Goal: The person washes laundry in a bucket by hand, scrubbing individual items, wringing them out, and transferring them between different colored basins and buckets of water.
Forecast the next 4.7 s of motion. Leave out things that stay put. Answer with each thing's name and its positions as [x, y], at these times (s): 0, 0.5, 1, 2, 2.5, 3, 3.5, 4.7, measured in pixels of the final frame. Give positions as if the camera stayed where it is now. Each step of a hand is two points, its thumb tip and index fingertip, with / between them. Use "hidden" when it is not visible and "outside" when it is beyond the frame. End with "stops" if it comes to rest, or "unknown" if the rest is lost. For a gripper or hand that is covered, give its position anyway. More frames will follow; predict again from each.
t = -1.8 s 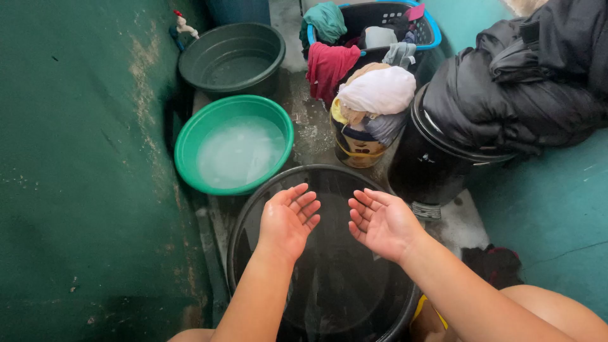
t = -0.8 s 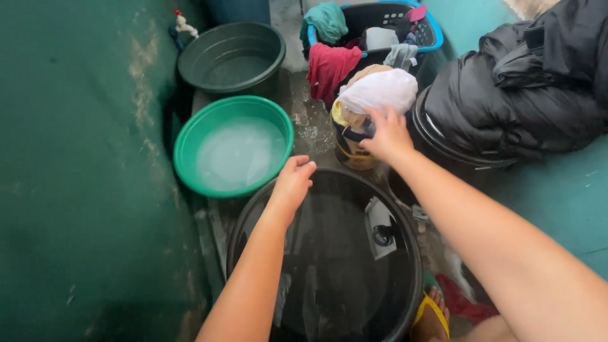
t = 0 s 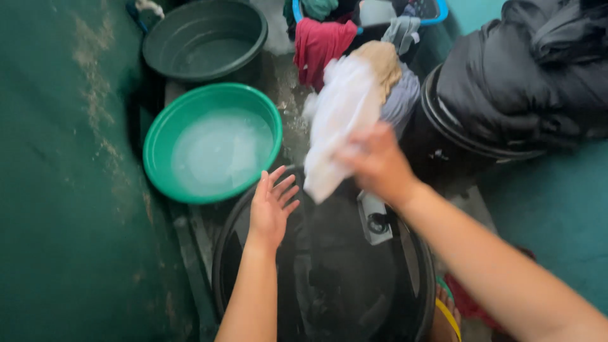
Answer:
white garment: [340, 123] [308, 257] [306, 262] [338, 256] [316, 227] [364, 287] [433, 260] [338, 259]
left hand: [262, 176]/[283, 169] [290, 241]/[273, 230] [286, 242]/[281, 236] [317, 217]/[309, 210] [325, 296]/[324, 281] [299, 222]/[294, 220] [360, 6]/outside [311, 234]/[321, 233]
right hand: [351, 162]/[340, 156] [343, 213]/[350, 206] [328, 230]/[326, 228] [359, 221]/[360, 210] [345, 279]/[343, 266] [380, 204]/[377, 207] [406, 50]/outside [293, 271]/[309, 253]

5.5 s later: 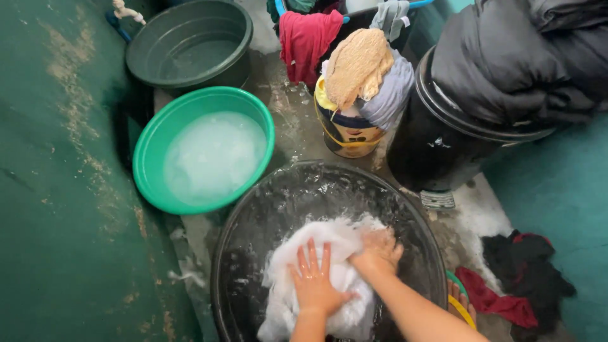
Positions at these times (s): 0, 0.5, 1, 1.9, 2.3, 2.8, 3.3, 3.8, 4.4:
white garment: [318, 266] [332, 239] [371, 234] [307, 246] [316, 204] [346, 260] [275, 178] [219, 169] [206, 173]
tan knitted garment: [358, 66] [358, 66] [358, 66] [358, 66] [358, 66] [358, 66] [358, 66] [363, 64] [329, 188]
left hand: [355, 300]/[322, 242] [352, 260]/[292, 231] [374, 241]/[394, 202] [248, 222]/[276, 190] [271, 181]/[306, 163] [354, 233]/[350, 233] [234, 163]/[255, 157] [224, 175]/[220, 173] [320, 153]/[337, 148]
right hand: [349, 257]/[358, 232] [323, 221]/[316, 216] [384, 205]/[368, 210] [365, 211]/[315, 230] [333, 177]/[331, 170] [321, 334]/[325, 324] [305, 165]/[298, 144] [356, 96]/[357, 85] [377, 223]/[363, 207]

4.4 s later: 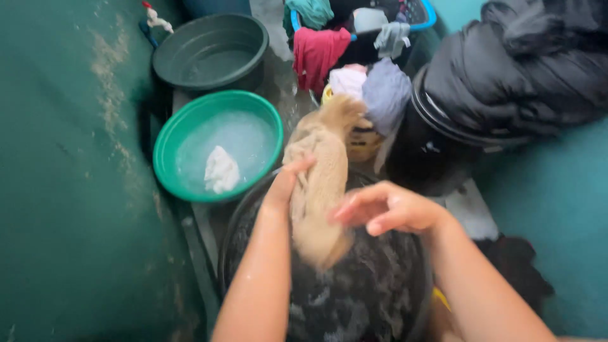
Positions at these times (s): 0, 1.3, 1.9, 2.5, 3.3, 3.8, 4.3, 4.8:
tan knitted garment: [319, 185] [293, 238] [311, 255] [315, 265] [361, 250] [314, 224] [310, 237] [303, 202]
left hand: [314, 154]/[329, 151] [288, 224]/[309, 225] [287, 213]/[293, 213] [345, 292]/[303, 233] [362, 224]/[380, 195] [245, 205]/[263, 191] [284, 191]/[283, 179] [249, 174]/[288, 165]
right hand: [360, 217]/[349, 203] [279, 270]/[293, 246] [331, 217]/[354, 198] [319, 228]/[320, 234] [344, 199]/[337, 199] [339, 196]/[313, 192] [357, 229]/[306, 241] [331, 170]/[306, 156]

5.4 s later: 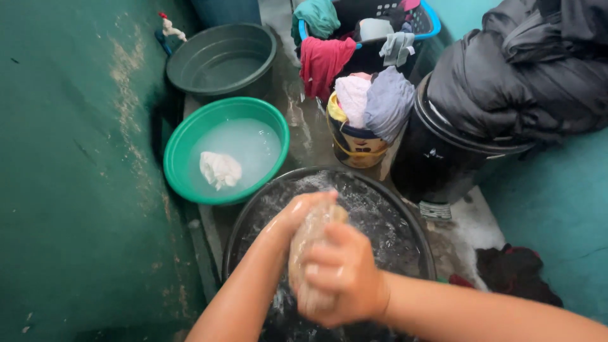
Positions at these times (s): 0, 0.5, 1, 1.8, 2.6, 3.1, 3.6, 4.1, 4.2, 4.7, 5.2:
tan knitted garment: [313, 249] [347, 289] [262, 193] [256, 160] stops
gray-blue garment: [389, 103] [389, 103] [389, 103] [352, 161] [336, 249] [323, 239] [302, 247] [319, 250] [325, 260] [310, 269] [309, 260]
left hand: [333, 193]/[334, 215] [364, 238]/[354, 255] [216, 186]/[230, 180] [304, 181]/[319, 184] [352, 262]/[341, 235] [291, 220]/[311, 219] [307, 235]/[316, 238] [285, 248]/[262, 233] [300, 245]/[293, 230] [306, 269]/[285, 234] [232, 220]/[232, 211]
right hand: [303, 295]/[312, 284] [318, 341]/[311, 329] [321, 172]/[330, 150] [352, 180]/[361, 167] [341, 270]/[348, 241] [339, 263]/[340, 245] [297, 243]/[306, 238] [356, 205]/[372, 199] [357, 237]/[374, 236] [329, 295]/[336, 291] [363, 215]/[361, 210]

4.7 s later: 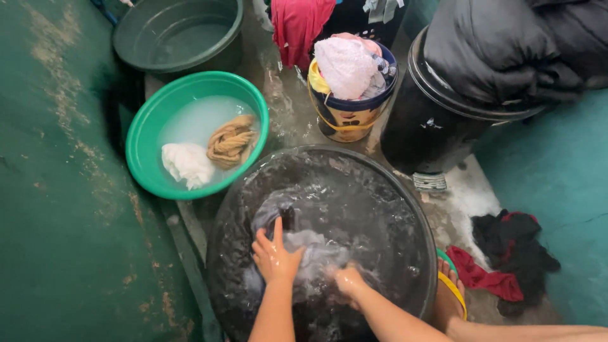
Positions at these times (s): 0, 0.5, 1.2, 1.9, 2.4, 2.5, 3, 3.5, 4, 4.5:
gray-blue garment: [306, 249] [304, 247] [305, 263] [326, 269] [338, 259] [337, 256] [320, 275] [323, 280] [320, 260] [324, 270]
left hand: [302, 250]/[277, 216] [217, 209]/[215, 199] [253, 254]/[253, 254] [311, 245]/[292, 216] [299, 272]/[284, 259] [296, 269]/[273, 252] [297, 227]/[289, 230] [298, 291]/[292, 274] [265, 217]/[239, 236] [335, 213]/[320, 216]
right hand: [328, 271]/[334, 266] [359, 192]/[357, 186] [342, 283]/[348, 283] [343, 243]/[342, 219] [369, 207]/[364, 191] [372, 211]/[368, 196] [340, 248]/[330, 240] [347, 267]/[345, 263] [354, 204]/[383, 201] [312, 253]/[308, 229]

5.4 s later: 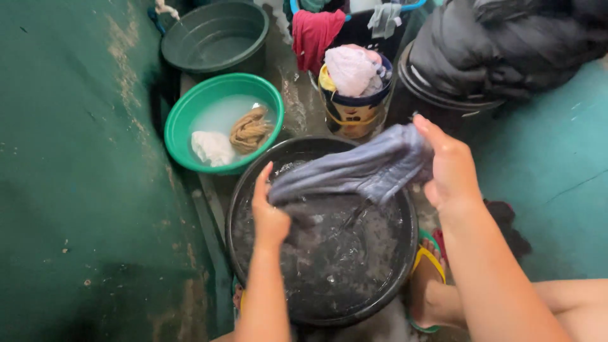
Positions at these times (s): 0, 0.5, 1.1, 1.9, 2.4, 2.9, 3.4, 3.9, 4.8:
gray-blue garment: [356, 171] [326, 212] [314, 187] [298, 195] [319, 222] [277, 173] [212, 113] stops
pale pink cloth: [350, 69] [350, 69] [350, 69] [350, 69] [350, 69] [350, 69] [341, 74] [311, 151] [312, 232]
left hand: [294, 202]/[274, 164] [362, 237]/[375, 228] [272, 199]/[271, 181] [321, 163]/[325, 175] [340, 180]/[331, 197] [264, 138]/[260, 138] [229, 108]/[230, 109] [289, 138]/[299, 139] [298, 230]/[288, 228]
right hand: [422, 123]/[406, 135] [361, 193]/[331, 189] [348, 167]/[323, 163] [294, 220]/[307, 213] [291, 274]/[284, 265] [301, 216]/[291, 204] [342, 103]/[351, 81] [339, 144]/[341, 141] [338, 235]/[344, 232]

